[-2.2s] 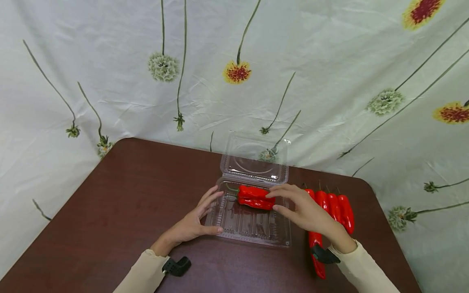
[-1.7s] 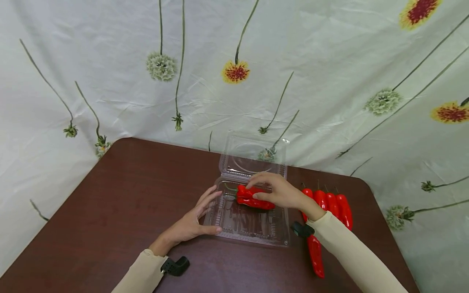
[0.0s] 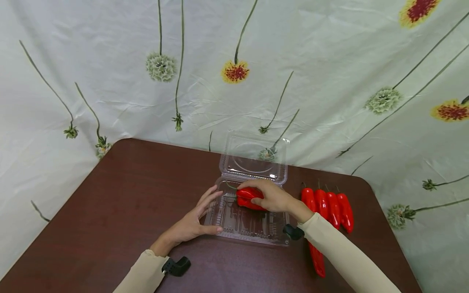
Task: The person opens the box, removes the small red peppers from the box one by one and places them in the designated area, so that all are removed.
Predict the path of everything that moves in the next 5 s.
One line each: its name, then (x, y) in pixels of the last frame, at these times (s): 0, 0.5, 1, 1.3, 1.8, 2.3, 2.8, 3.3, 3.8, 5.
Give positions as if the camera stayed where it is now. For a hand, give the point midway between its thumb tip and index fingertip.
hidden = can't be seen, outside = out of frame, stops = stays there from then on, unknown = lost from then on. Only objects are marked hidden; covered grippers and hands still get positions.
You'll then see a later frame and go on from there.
small red pepper: (254, 195) (254, 195) (254, 197) (257, 197) (266, 198) (277, 203) (292, 218) (315, 229) (330, 237) (331, 245)
right hand: (235, 194) (234, 195) (234, 195) (236, 190) (245, 188) (258, 191) (274, 203) (297, 215) (314, 220) (316, 230)

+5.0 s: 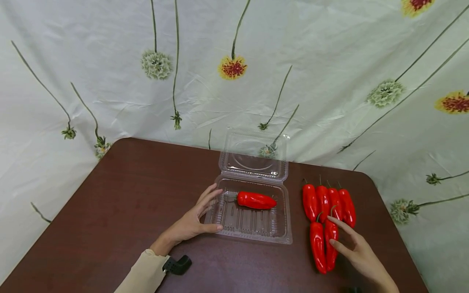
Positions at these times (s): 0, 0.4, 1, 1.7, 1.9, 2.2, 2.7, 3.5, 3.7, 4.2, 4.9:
right hand: (317, 227) (315, 227) (314, 229) (318, 224) (319, 220) (314, 215) (300, 209) (262, 203) (255, 204) (245, 204) (244, 204)

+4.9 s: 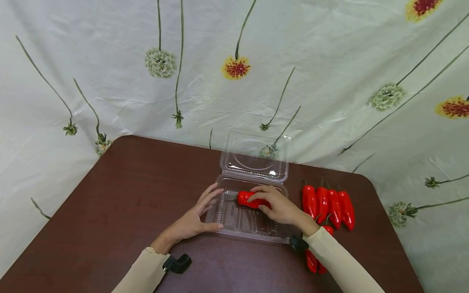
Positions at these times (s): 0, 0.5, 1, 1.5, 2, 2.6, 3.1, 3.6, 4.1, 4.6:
small red pepper: (256, 201) (255, 201) (255, 201) (255, 201) (257, 196) (279, 196) (305, 205) (325, 217) (336, 231) (344, 242)
right hand: (244, 204) (243, 206) (243, 207) (243, 207) (245, 203) (266, 202) (293, 210) (310, 221) (321, 230) (330, 238)

